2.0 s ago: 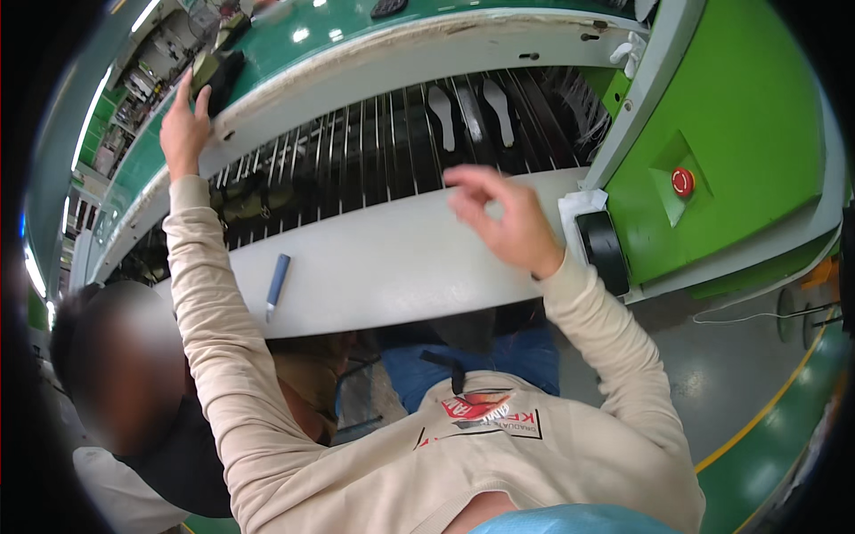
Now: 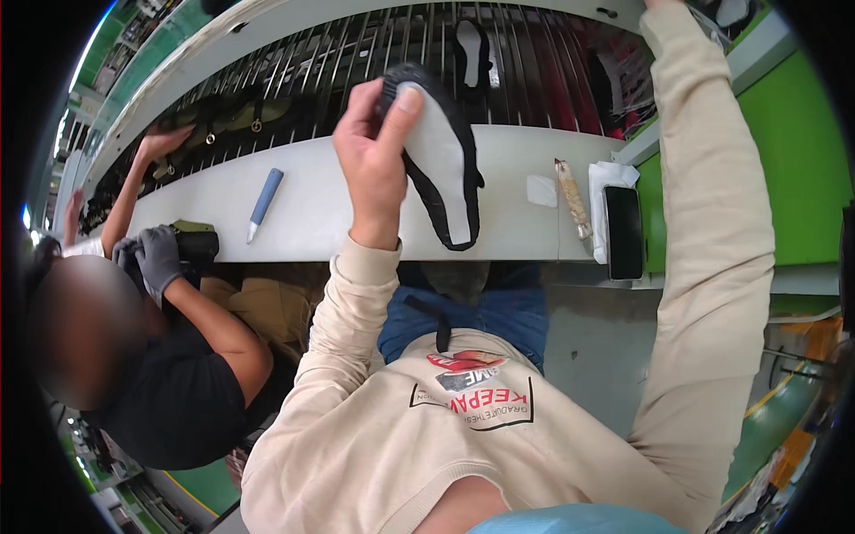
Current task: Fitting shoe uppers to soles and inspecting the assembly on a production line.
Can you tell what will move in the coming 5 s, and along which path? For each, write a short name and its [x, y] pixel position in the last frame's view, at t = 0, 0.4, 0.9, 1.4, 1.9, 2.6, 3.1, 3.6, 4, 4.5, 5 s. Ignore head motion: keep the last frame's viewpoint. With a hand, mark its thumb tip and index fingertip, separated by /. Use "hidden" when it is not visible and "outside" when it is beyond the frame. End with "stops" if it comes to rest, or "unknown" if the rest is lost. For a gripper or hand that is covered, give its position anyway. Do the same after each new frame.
olive and black shoe upper with white underside: [434, 158] [423, 189] [448, 179] [420, 170] [423, 175] [425, 175] [431, 171] [433, 172] [436, 178] [453, 189] [468, 213]
black rubber sole: hidden [598, 134] [541, 160] [483, 183] [457, 192] [458, 190] [461, 189] [460, 192] [462, 198] [470, 211] [487, 246]
left hand: [408, 93]/[407, 79] [437, 135]/[427, 93] [455, 121]/[452, 81] [437, 129]/[428, 85] [349, 131]/[432, 91] [346, 130]/[435, 94] [378, 130]/[437, 97] [430, 137]/[438, 103] [438, 146]/[444, 112] [441, 164]/[452, 124] [475, 219]/[484, 157]
right hand: outside [603, 128]/[594, 111] [544, 167]/[530, 163] [482, 205]/[488, 185] [470, 203]/[471, 203] [470, 197]/[473, 200] [472, 202]/[479, 205] [472, 208]/[476, 204] [475, 214]/[478, 210] [482, 216]/[489, 220] [511, 212]/[519, 238]

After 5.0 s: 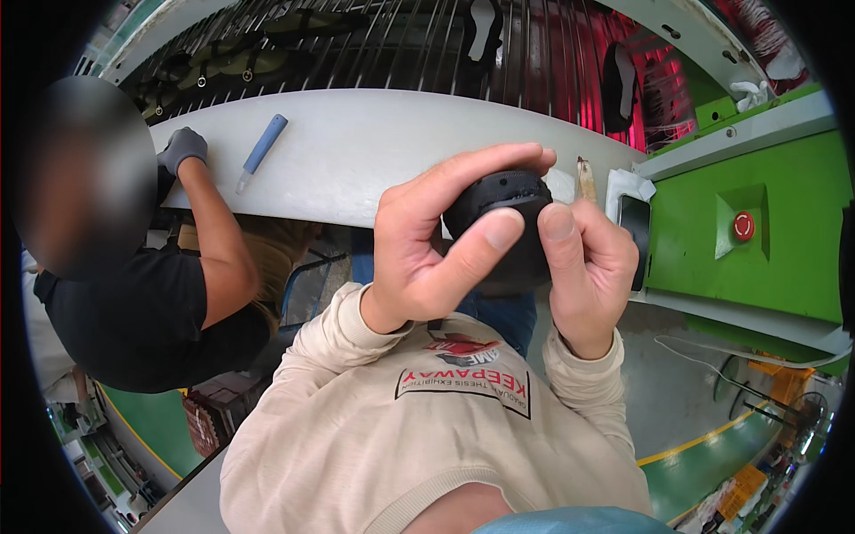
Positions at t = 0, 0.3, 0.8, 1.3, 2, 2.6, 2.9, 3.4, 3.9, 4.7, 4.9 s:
olive and black shoe upper with white underside: [497, 207] [498, 216] [488, 208] [473, 180] [476, 153] [446, 165] [413, 175] [410, 183] [408, 196] [449, 163] [472, 134]
black rubber sole: [508, 247] [506, 254] [501, 249] [487, 198] [512, 139] [451, 178] [410, 215] [407, 223] [410, 233] [482, 208] [516, 226]
left hand: [505, 217]/[524, 144] [516, 231]/[528, 174] [513, 226]/[533, 163] [442, 89]/[523, 94] [442, 50]/[513, 77] [402, 132]/[451, 103] [356, 177]/[397, 139] [400, 199]/[395, 154] [390, 198]/[395, 168] [457, 135]/[438, 97] [512, 129]/[466, 38]
right hand: [543, 214]/[540, 242] [528, 222]/[530, 245] [523, 214]/[527, 237] [493, 155]/[502, 158] [495, 99]/[512, 97] [482, 174]/[495, 169] [434, 209]/[456, 198] [429, 217]/[452, 205] [433, 209]/[464, 221] [456, 184]/[477, 135] [489, 241]/[544, 169]

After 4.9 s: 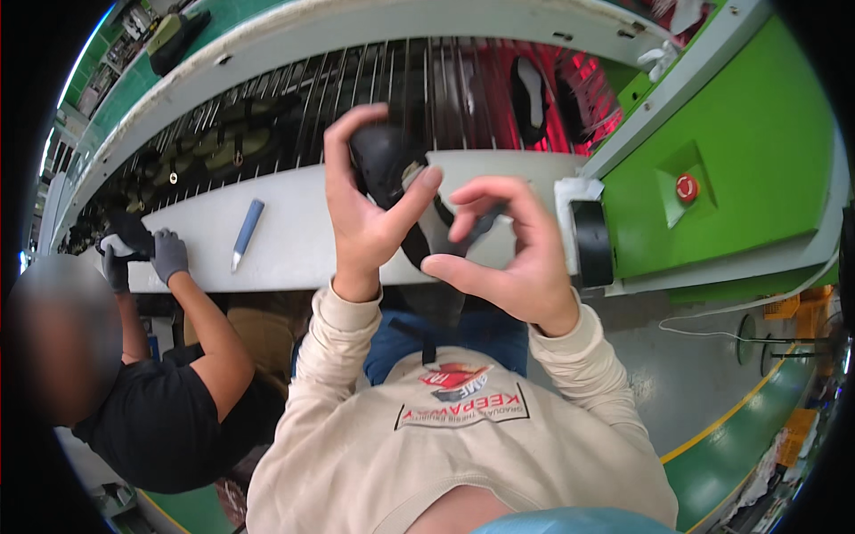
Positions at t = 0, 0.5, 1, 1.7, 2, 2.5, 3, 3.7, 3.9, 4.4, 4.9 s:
olive and black shoe upper with white underside: [398, 187] [393, 189] [378, 177] [375, 196] [373, 202] [374, 204] [371, 205] [385, 250] [383, 252] [375, 252] [375, 252]
black rubber sole: [452, 251] [454, 244] [429, 222] [395, 203] [392, 206] [389, 207] [389, 209] [392, 258] [390, 262] [384, 268] [383, 268]
left hand: [434, 173]/[379, 110] [431, 188]/[373, 125] [416, 169]/[358, 115] [302, 166]/[351, 139] [308, 166]/[341, 144] [313, 166]/[341, 138] [372, 181]/[338, 152] [350, 257]/[333, 230] [349, 263]/[331, 234] [359, 254]/[336, 231] [362, 254]/[340, 238]
right hand: [430, 268]/[459, 198] [437, 237]/[461, 219] [403, 227]/[439, 187] [368, 218]/[398, 173] [368, 217]/[395, 173] [366, 216]/[391, 173] [376, 225]/[391, 181] [386, 276]/[372, 241] [383, 277]/[369, 243] [379, 262]/[366, 244] [381, 263]/[376, 244]

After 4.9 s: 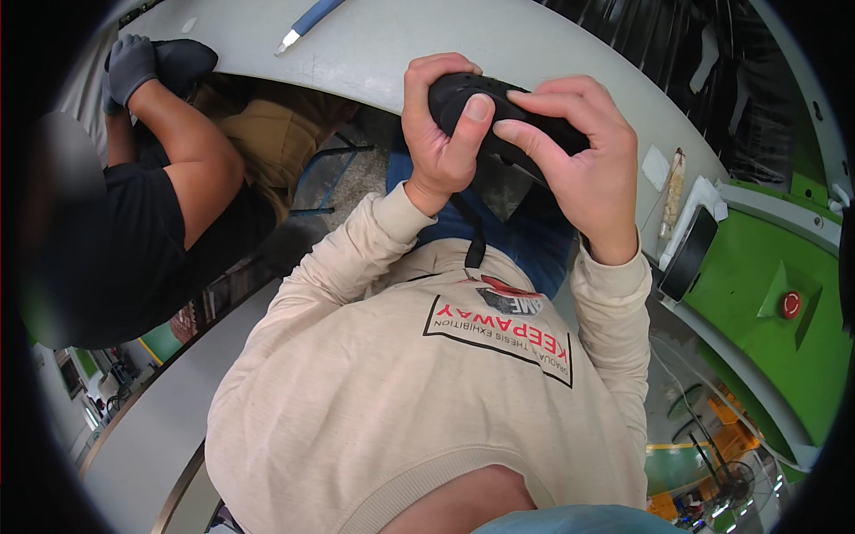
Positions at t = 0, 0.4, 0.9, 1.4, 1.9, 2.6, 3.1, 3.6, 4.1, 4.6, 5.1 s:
olive and black shoe upper with white underside: [508, 113] [510, 121] [547, 122] [568, 127] [553, 116] [551, 108] [567, 109] [577, 126] [579, 125] [560, 96] [552, 103]
black rubber sole: [508, 140] [509, 159] [531, 154] [547, 151] [528, 143] [530, 136] [562, 129] [567, 147] [571, 151] [555, 118] [550, 128]
left hand: [487, 105]/[463, 68] [477, 136]/[454, 88] [452, 120]/[453, 100] [444, 87]/[456, 75] [468, 104]/[462, 84] [489, 79]/[464, 35] [545, 133]/[532, 73] [548, 146]/[544, 103] [549, 137]/[547, 107] [517, 64]/[486, 83] [430, 29]/[481, 84]
right hand: [511, 133]/[519, 106] [509, 148]/[532, 129] [593, 172]/[606, 152] [597, 162]/[602, 154] [564, 146]/[576, 144] [554, 137]/[573, 119] [614, 123]/[698, 89] [594, 155]/[613, 129] [596, 139]/[604, 118] [631, 79]/[626, 74] [645, 96]/[641, 84]

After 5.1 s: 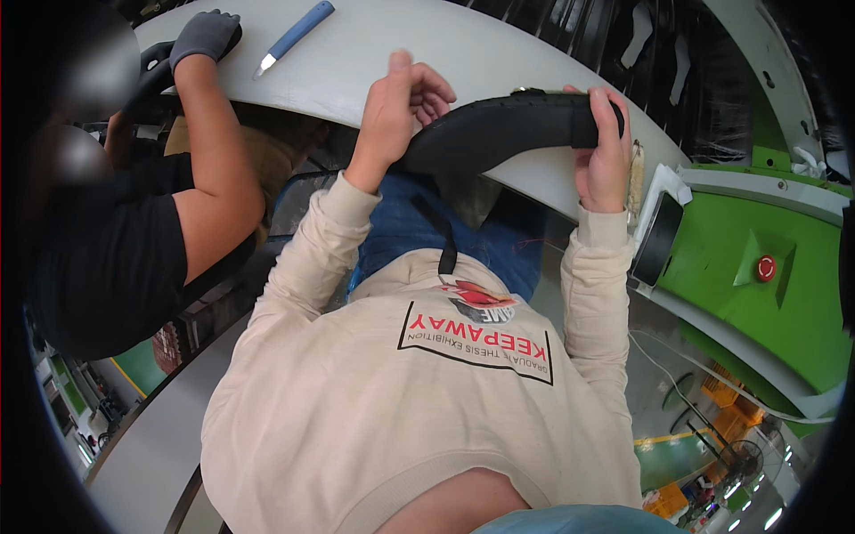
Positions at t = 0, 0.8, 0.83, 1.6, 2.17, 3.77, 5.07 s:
olive and black shoe upper with white underside: [512, 112] [530, 112] [536, 112] hidden hidden hidden hidden
black rubber sole: [512, 135] [525, 141] [530, 142] hidden hidden hidden hidden
olive and black shoe upper with white underside: [637, 35] [637, 35] [637, 35] [637, 35] [637, 35] [610, 70] [604, 115]
left hand: [400, 52]/[446, 100] [431, 115]/[445, 126] [430, 121]/[459, 126] unknown
right hand: [597, 96]/[593, 87] [618, 116]/[614, 102] [621, 115]/[618, 97] unknown

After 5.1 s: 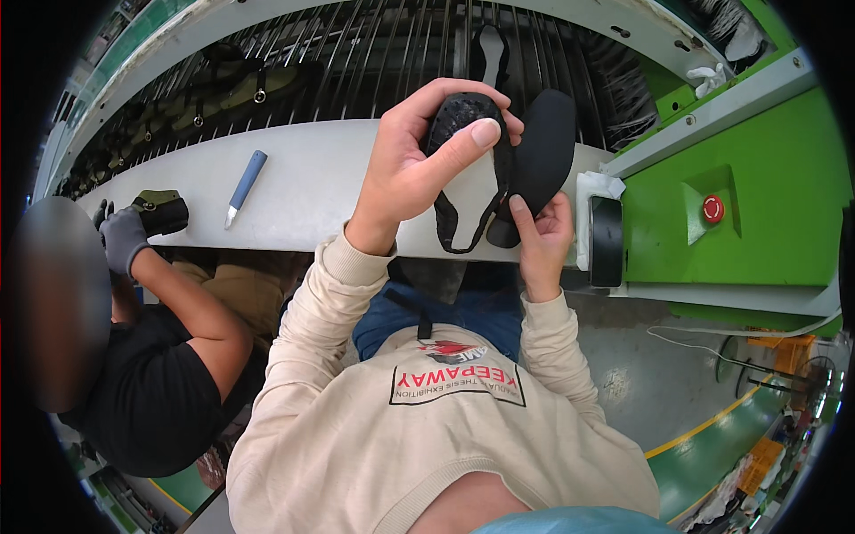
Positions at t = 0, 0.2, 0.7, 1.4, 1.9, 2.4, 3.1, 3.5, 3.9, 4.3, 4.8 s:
olive and black shoe upper with white underside: [470, 174] [472, 173] [465, 172] [456, 170] [457, 173] [457, 174] [460, 181] [467, 186] [470, 195] [459, 193] [463, 205]
black rubber sole: [537, 163] [540, 165] [535, 192] [468, 188] [468, 189] [467, 195] [467, 199] [455, 208] [445, 210] [437, 210] [440, 222]
left hand: [497, 131]/[500, 104] [499, 139]/[509, 116] [439, 95]/[494, 100] [346, 92]/[492, 97] [357, 91]/[493, 99] [463, 134]/[488, 109] [444, 141]/[490, 123] [446, 137]/[476, 122] [439, 127]/[448, 142] [433, 136]/[421, 138] [435, 136]/[429, 150]
right hand: [514, 201]/[528, 183] [516, 200]/[531, 184] [530, 230]/[531, 220] [473, 238]/[478, 230] [474, 235]/[479, 229] [471, 241]/[474, 232] [467, 252]/[470, 242] [454, 251]/[462, 246] [455, 251]/[456, 243] stops

